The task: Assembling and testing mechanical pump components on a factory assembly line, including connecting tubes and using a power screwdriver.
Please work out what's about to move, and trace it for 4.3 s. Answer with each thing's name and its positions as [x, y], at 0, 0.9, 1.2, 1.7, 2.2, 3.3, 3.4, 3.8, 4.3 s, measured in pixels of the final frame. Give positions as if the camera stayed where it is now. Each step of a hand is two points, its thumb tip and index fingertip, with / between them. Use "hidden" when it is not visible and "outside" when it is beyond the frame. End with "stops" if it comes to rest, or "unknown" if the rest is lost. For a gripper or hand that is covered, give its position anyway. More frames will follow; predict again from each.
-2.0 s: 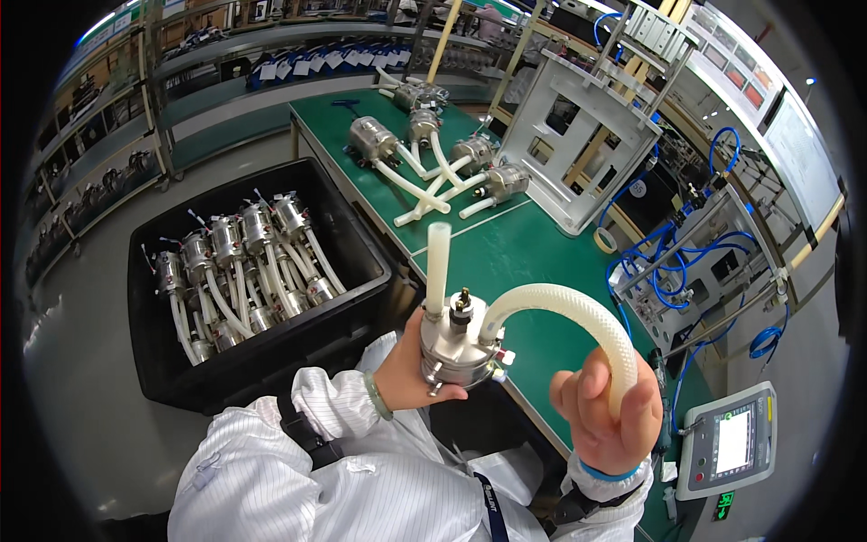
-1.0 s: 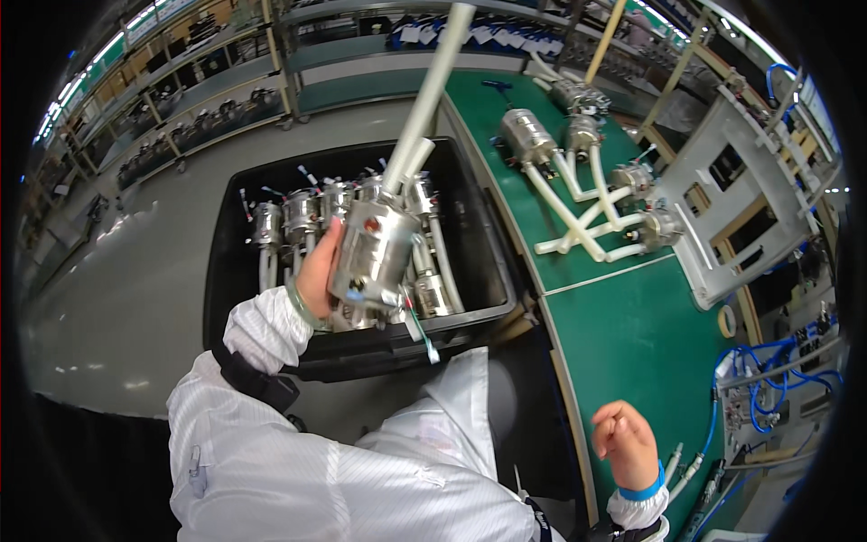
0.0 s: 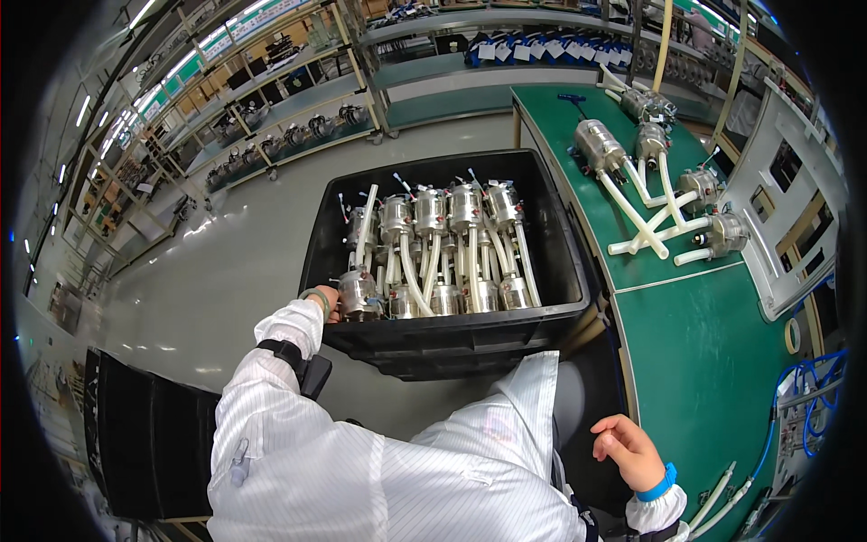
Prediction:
steel pump canister with white hoses: [358, 294] [359, 288] [366, 293] [389, 314] hidden hidden hidden hidden hidden
steel pump canister with white hoses: [597, 145] [597, 145] [597, 145] [597, 148] [560, 175] [751, 410] [751, 412] [741, 396] [749, 384]
left hand: [342, 287]/[342, 298] [370, 304]/[349, 263] [408, 274]/[385, 228] [612, 230]/[624, 212] [630, 42]/[627, 47] [741, 354]/[770, 340] [715, 352]/[744, 337] [689, 369]/[714, 352] [694, 357]/[707, 351]
right hand: [602, 438]/[596, 432] [588, 448]/[586, 437] [609, 442]/[607, 429] [653, 481]/[653, 466] [682, 491]/[684, 474] [769, 476]/[763, 467] [762, 479]/[754, 473] [747, 473]/[740, 466] [761, 510]/[758, 495]

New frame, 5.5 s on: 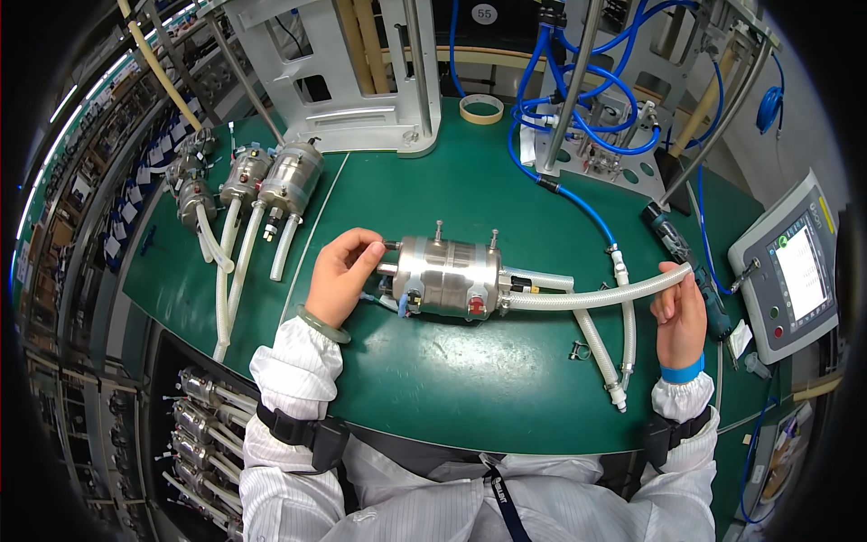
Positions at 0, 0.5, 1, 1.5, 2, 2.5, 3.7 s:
steel pump canister with white hoses: [448, 278] [444, 278] [443, 278] [443, 278] [441, 267] [431, 270] [430, 275]
left hand: [380, 245]/[383, 248] [377, 248]/[384, 242] [374, 245]/[380, 245] [370, 241]/[381, 246] [369, 246]/[369, 256] [362, 250]/[355, 258] [389, 286]/[384, 229]
right hand: [691, 272]/[661, 266] [680, 273]/[655, 276] [675, 273]/[653, 278] [676, 278]/[648, 283] [661, 314]/[649, 298] [657, 309]/[627, 302] [643, 340]/[628, 333]

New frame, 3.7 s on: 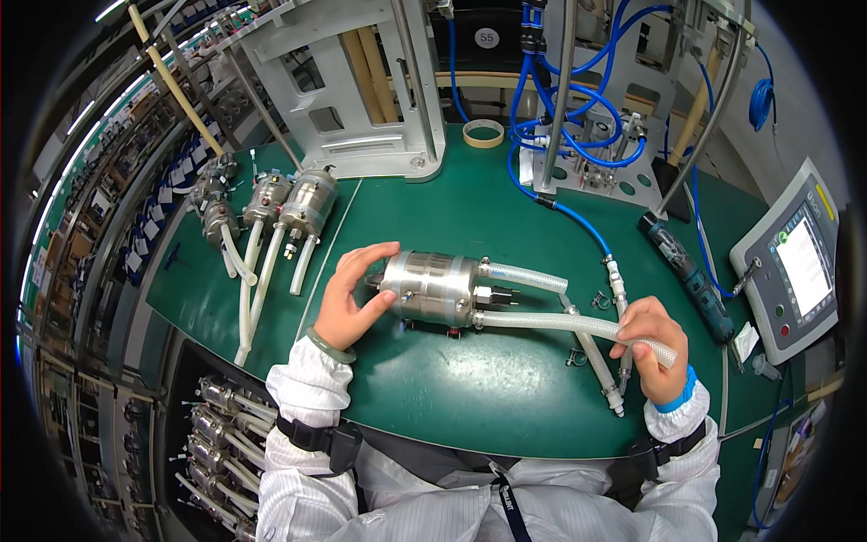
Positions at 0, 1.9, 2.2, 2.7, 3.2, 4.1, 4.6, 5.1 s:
steel pump canister with white hoses: [431, 287] [392, 334] [390, 346] [399, 347] [404, 347] [398, 359] [396, 339] [415, 286]
left hand: [396, 298]/[392, 248] [368, 356]/[335, 313] [347, 362]/[323, 333] [321, 342]/[311, 326] [317, 355]/[309, 325] [475, 429]/[505, 405] [494, 372]/[501, 351] [504, 337]/[511, 305]
right hand: [633, 344]/[620, 338] [614, 385]/[609, 350] [625, 353]/[610, 333] [641, 318]/[626, 315] [641, 322]/[628, 317] [643, 337]/[626, 323] [638, 328]/[621, 306] [663, 333]/[625, 320]

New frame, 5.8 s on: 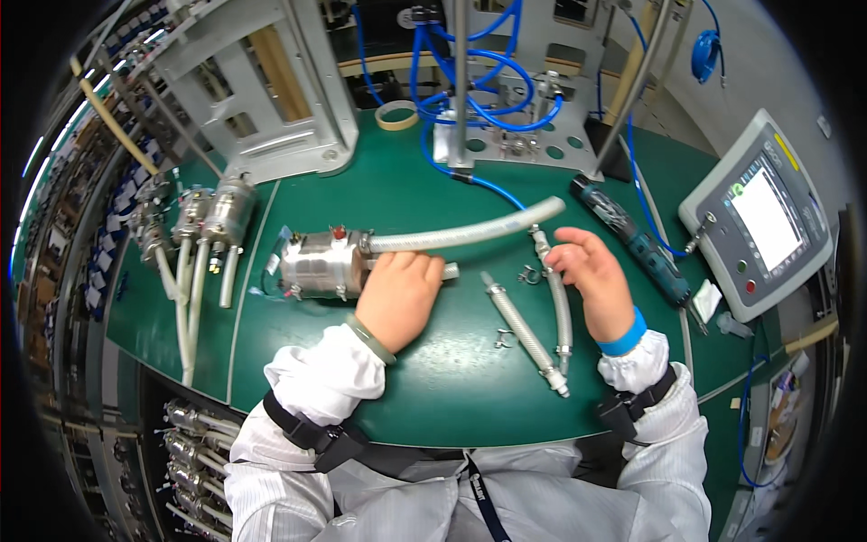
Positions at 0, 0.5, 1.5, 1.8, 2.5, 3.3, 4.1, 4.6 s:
steel pump canister with white hoses: [324, 264] [333, 263] [340, 264] [337, 263] [341, 268] [342, 268] [346, 266] [325, 264]
small metal hose clamp: [503, 339] [505, 343] [477, 354] [481, 354] [478, 314] [477, 314] [469, 311] [451, 287]
left hand: [435, 285]/[435, 269] [442, 289]/[445, 274] [447, 304]/[447, 293] [445, 306]/[444, 298] [457, 323]/[461, 296] [456, 324]/[458, 297] [456, 322]/[462, 288] [440, 302]/[441, 274]
right hand: [560, 257]/[551, 242] [514, 359]/[519, 347] [475, 363]/[485, 336] [477, 372]/[483, 344] [474, 333]/[482, 304] [469, 340]/[483, 307] [460, 335]/[468, 300] [576, 281]/[578, 270]

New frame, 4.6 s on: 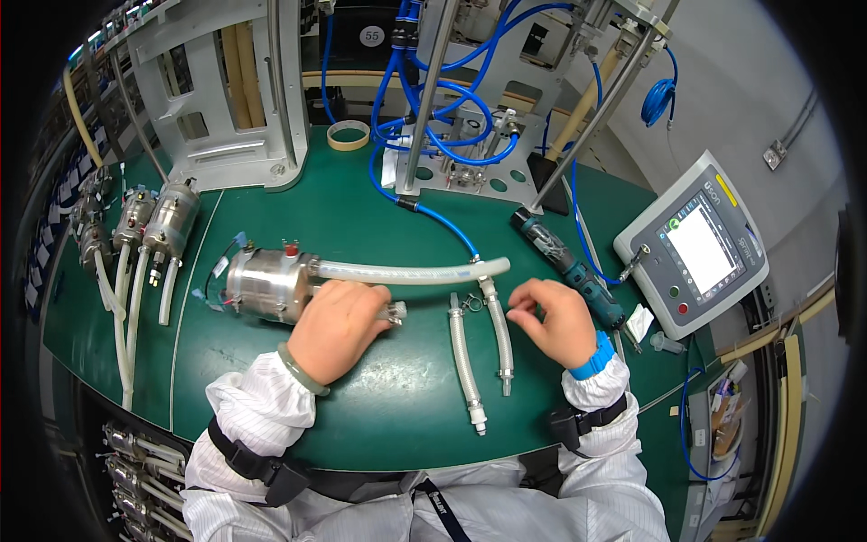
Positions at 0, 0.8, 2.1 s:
steel pump canister with white hoses: [270, 285] [269, 285] [301, 300]
small metal hose clamp: [396, 313] [392, 318] [419, 356]
left hand: [384, 327]/[387, 300] [383, 327]/[386, 309] [407, 364]/[413, 351]
right hand: [517, 306]/[518, 297] [445, 364]/[450, 342] [439, 367]/[455, 353]

